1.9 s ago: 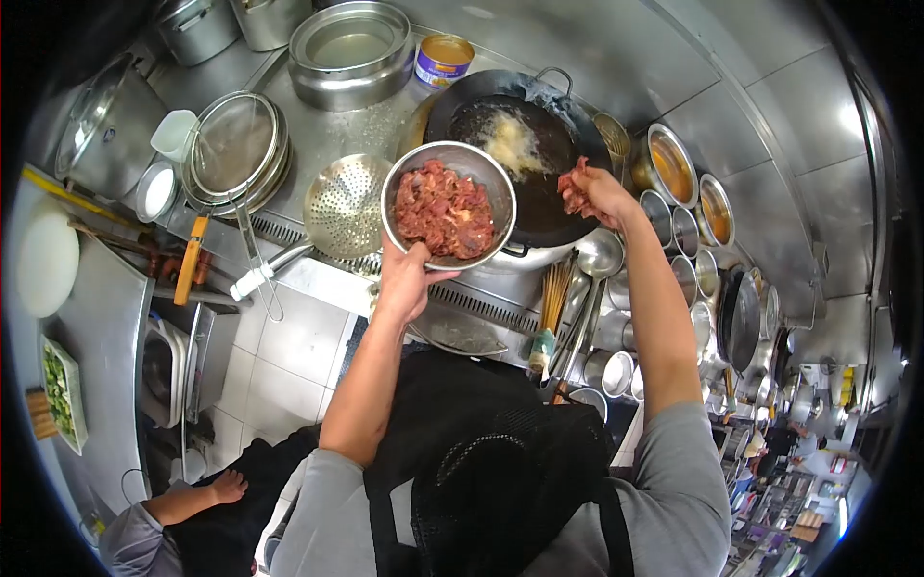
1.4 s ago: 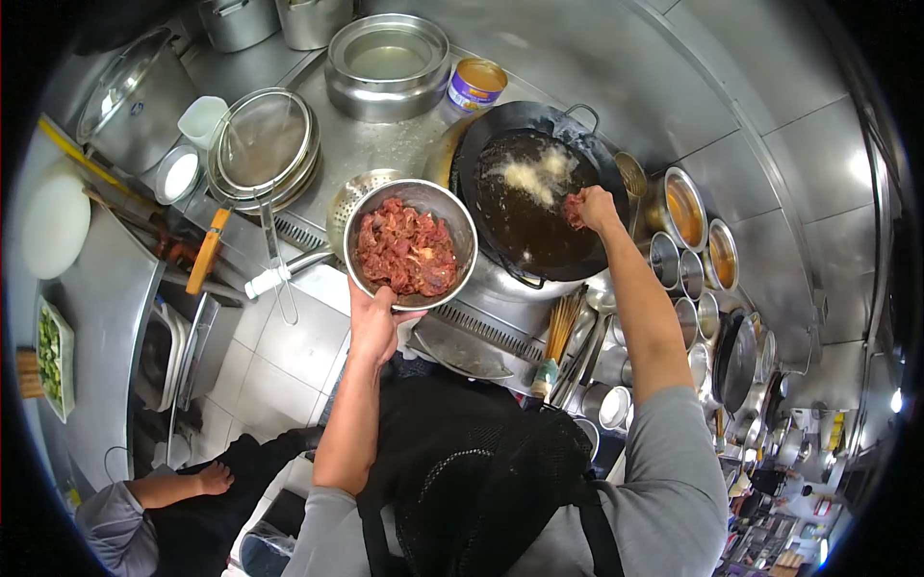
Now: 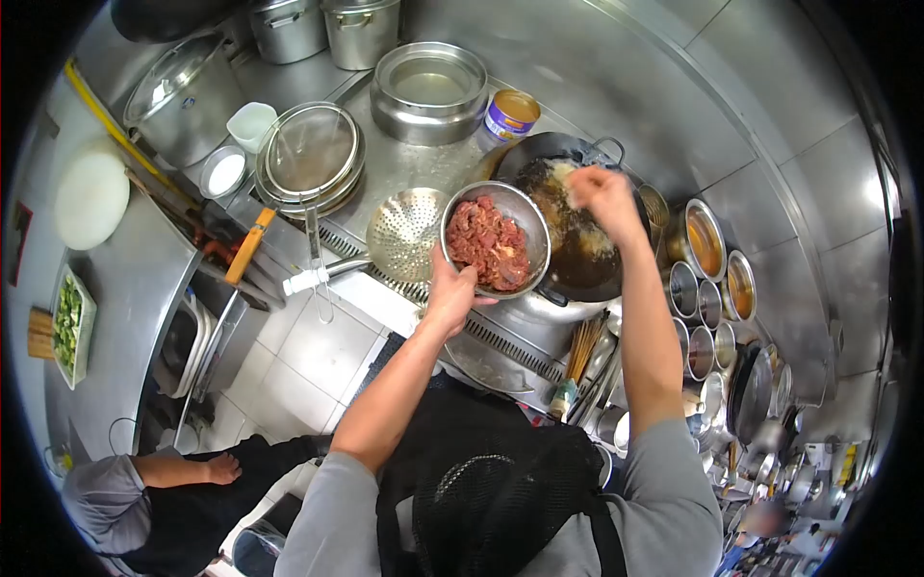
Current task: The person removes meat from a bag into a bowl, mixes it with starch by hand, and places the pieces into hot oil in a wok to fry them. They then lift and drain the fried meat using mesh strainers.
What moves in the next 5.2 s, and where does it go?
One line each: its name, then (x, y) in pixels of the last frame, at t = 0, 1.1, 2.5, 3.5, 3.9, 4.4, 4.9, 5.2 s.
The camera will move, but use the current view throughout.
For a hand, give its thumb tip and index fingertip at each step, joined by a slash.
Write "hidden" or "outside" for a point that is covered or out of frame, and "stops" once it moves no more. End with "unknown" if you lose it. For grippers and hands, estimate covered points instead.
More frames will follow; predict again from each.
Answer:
steel bowl of raw meat: (495, 239) (535, 253) (525, 236) (452, 244) (433, 252) (427, 259) (448, 250) (478, 246)
left hand: (473, 271)/(453, 235) (511, 277)/(499, 245) (502, 266)/(487, 232) (435, 283)/(416, 250) (416, 290)/(398, 260) (411, 299)/(393, 269) (428, 287)/(409, 252) (456, 280)/(433, 243)
right hand: (570, 182)/(569, 180) (557, 242)/(554, 239) (556, 248)/(551, 235) (594, 229)/(594, 234) (590, 235)/(587, 229) (564, 184)/(566, 177) (589, 213)/(594, 221) (558, 204)/(562, 194)

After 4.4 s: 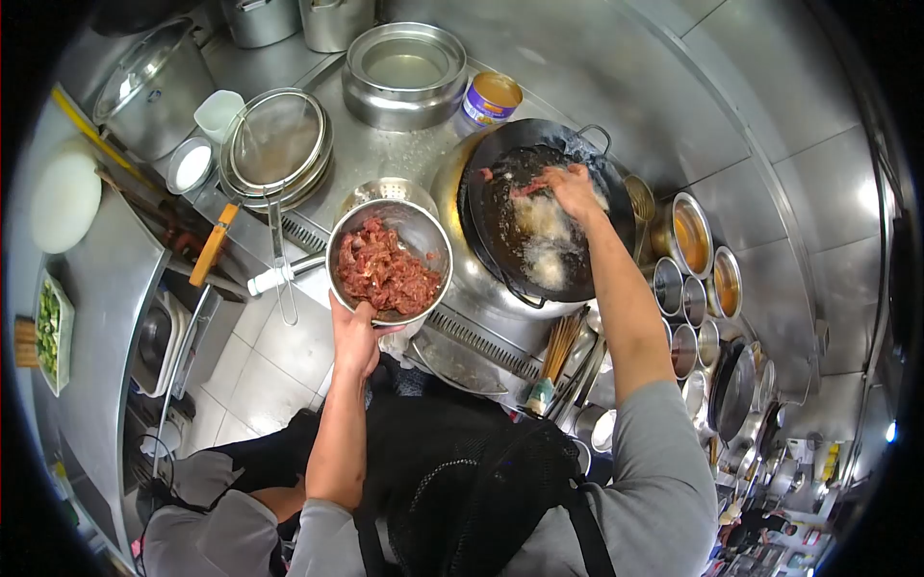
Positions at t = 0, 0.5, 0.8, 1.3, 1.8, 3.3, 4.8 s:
steel bowl of raw meat: (388, 261) (410, 252) (443, 247) (482, 250) (493, 254) (400, 228) (488, 210)
left hand: (372, 305)/(353, 272) (389, 293)/(369, 254) (419, 285)/(395, 243) (455, 283)/(438, 243) (467, 295)/(449, 252) (378, 276)/(362, 234) (457, 241)/(446, 201)
right hand: (543, 175)/(546, 168) (569, 207)/(575, 216) (532, 204)/(537, 192) (578, 209)/(565, 212) (610, 252)/(617, 253) (553, 233)/(549, 225) (508, 203)/(507, 205)

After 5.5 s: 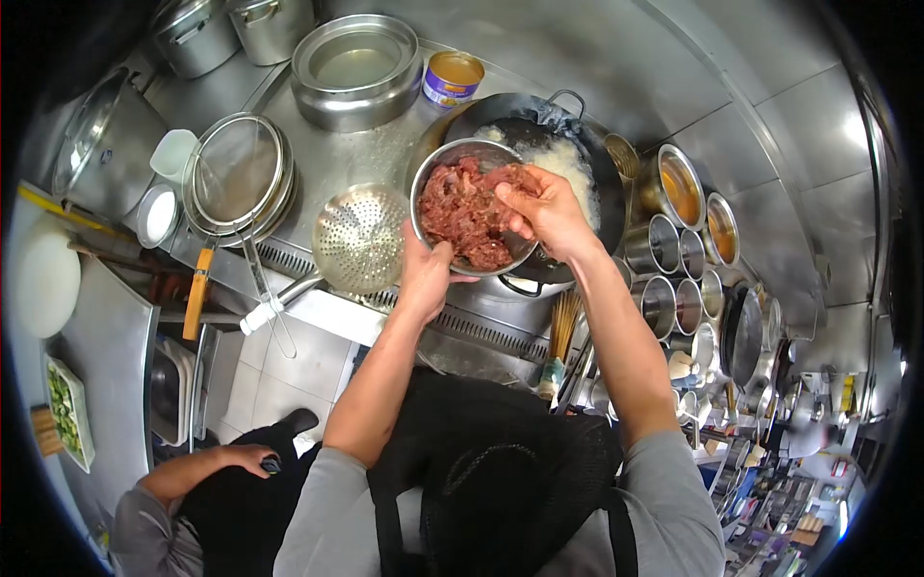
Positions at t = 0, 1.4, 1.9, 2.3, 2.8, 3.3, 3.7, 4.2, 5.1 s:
steel bowl of raw meat: (474, 206) (358, 243) (358, 237) (372, 236) (382, 229) (456, 218) (469, 218) (480, 209) (380, 227)
left hand: (449, 245)/(434, 210) (350, 297)/(321, 259) (350, 293)/(321, 255) (361, 290)/(333, 252) (371, 281)/(342, 244) (428, 263)/(403, 217) (440, 258)/(422, 216) (456, 247)/(439, 207) (370, 279)/(340, 241)
right hand: (498, 193)/(493, 184) (526, 141)/(524, 142) (501, 198)/(484, 194) (529, 211)/(525, 213) (502, 156)/(506, 132) (447, 233)/(441, 206) (492, 202)/(490, 196) (518, 187)/(506, 171) (541, 148)/(540, 148)

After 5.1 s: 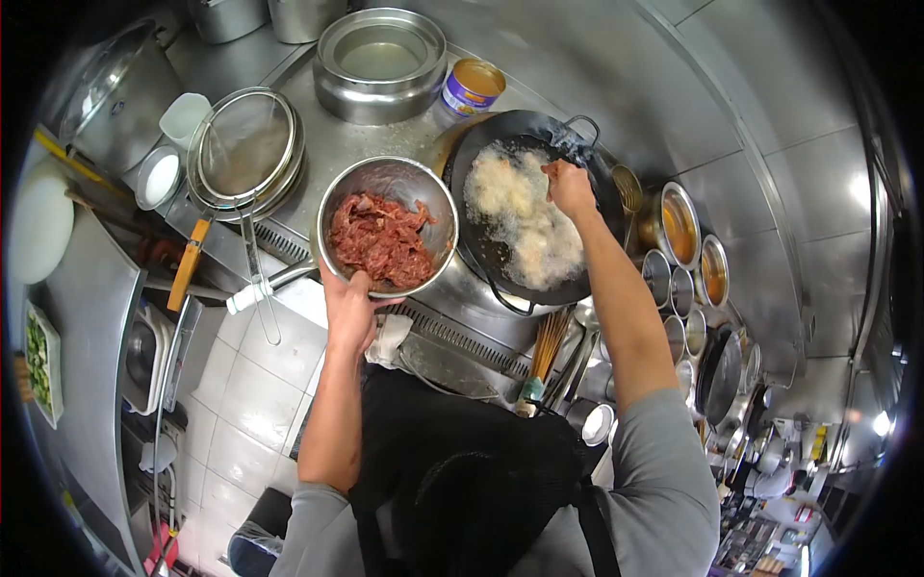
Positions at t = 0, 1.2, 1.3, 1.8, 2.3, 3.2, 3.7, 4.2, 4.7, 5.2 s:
steel bowl of raw meat: (387, 226) (342, 229) (341, 227) (323, 234) (145, 291) (86, 312) stops
left hand: (369, 277)/(343, 234) (325, 283)/(299, 243) (323, 280)/(298, 241) (314, 288)/(286, 245) (160, 345)/(134, 322) (103, 281)/(99, 274) (281, 320)/(286, 298) (573, 257)/(582, 249) (568, 243)/(580, 238) (558, 213)/(567, 184)
right hand: (552, 170)/(550, 170) (550, 160)/(545, 156) (550, 163)/(544, 158) (564, 183)/(562, 181) (579, 192)/(578, 169) (582, 193)/(582, 190) (586, 203)/(591, 191) (619, 215)/(580, 193) (598, 237)/(568, 216) (621, 219)/(629, 209)

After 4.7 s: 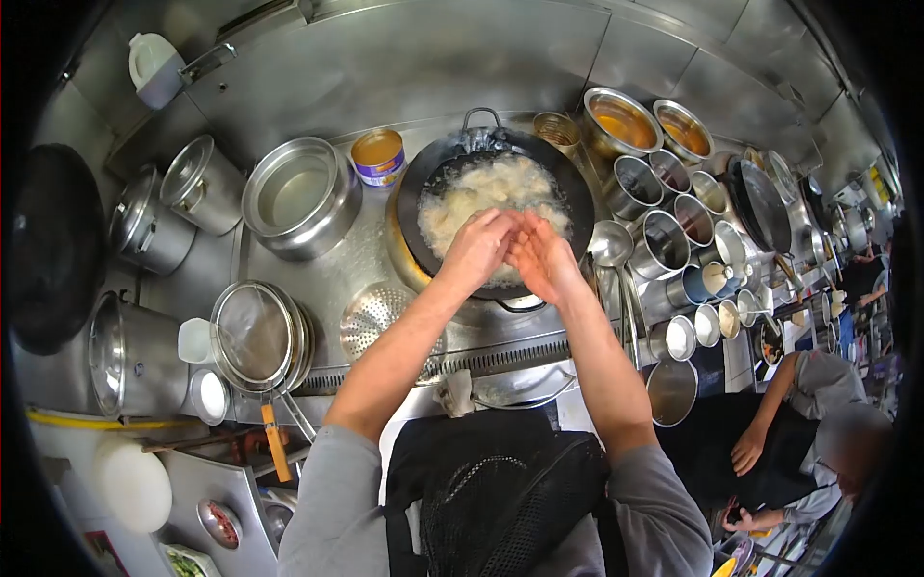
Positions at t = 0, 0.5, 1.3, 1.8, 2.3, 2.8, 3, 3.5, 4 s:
left hand: (514, 236)/(519, 226) (488, 221)/(481, 192) (478, 208)/(482, 200) (395, 205)/(403, 196) (286, 184)/(299, 189) (300, 176)/(309, 180) (308, 186)/(318, 190) (304, 173)/(318, 175) (311, 185)/(320, 186)
right hand: (535, 211)/(502, 213) (534, 186)/(531, 176) (499, 192)/(484, 176) (432, 178)/(427, 165) (304, 189)/(301, 189) (297, 184)/(300, 184) (297, 185)/(302, 185) (298, 177)/(298, 186) (301, 200)/(309, 201)

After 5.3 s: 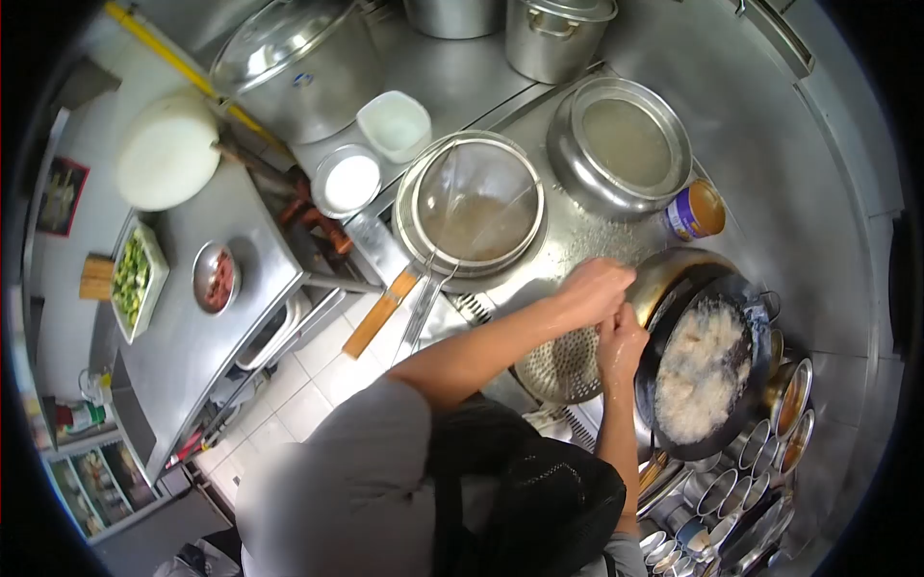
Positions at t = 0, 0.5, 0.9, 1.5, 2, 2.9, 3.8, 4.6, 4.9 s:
wire skimmer with wooden handle: (471, 206) (470, 203) (455, 135) (719, 347) (710, 361) (717, 346) (713, 343) (701, 356) (705, 359)
fine mesh strainer with metal handle: (478, 199) (478, 199) (574, 186) (725, 385) (727, 368) (728, 347) (746, 352) (743, 367) (745, 359)
left hand: (617, 290)/(616, 289) (388, 327)/(388, 328) (398, 379)/(393, 369) (646, 463)/(648, 453) (653, 489)/(655, 480) (638, 487)/(645, 470) (662, 467)/(664, 457) (635, 485)/(641, 468) (628, 490)/(635, 471)
right hand: (611, 317)/(615, 315) (390, 364)/(389, 356) (509, 450)/(508, 436) (662, 509)/(656, 505) (671, 536)/(671, 534) (665, 518)/(665, 518) (681, 514)/(678, 513) (666, 548)/(664, 547) (671, 530)/(670, 530)

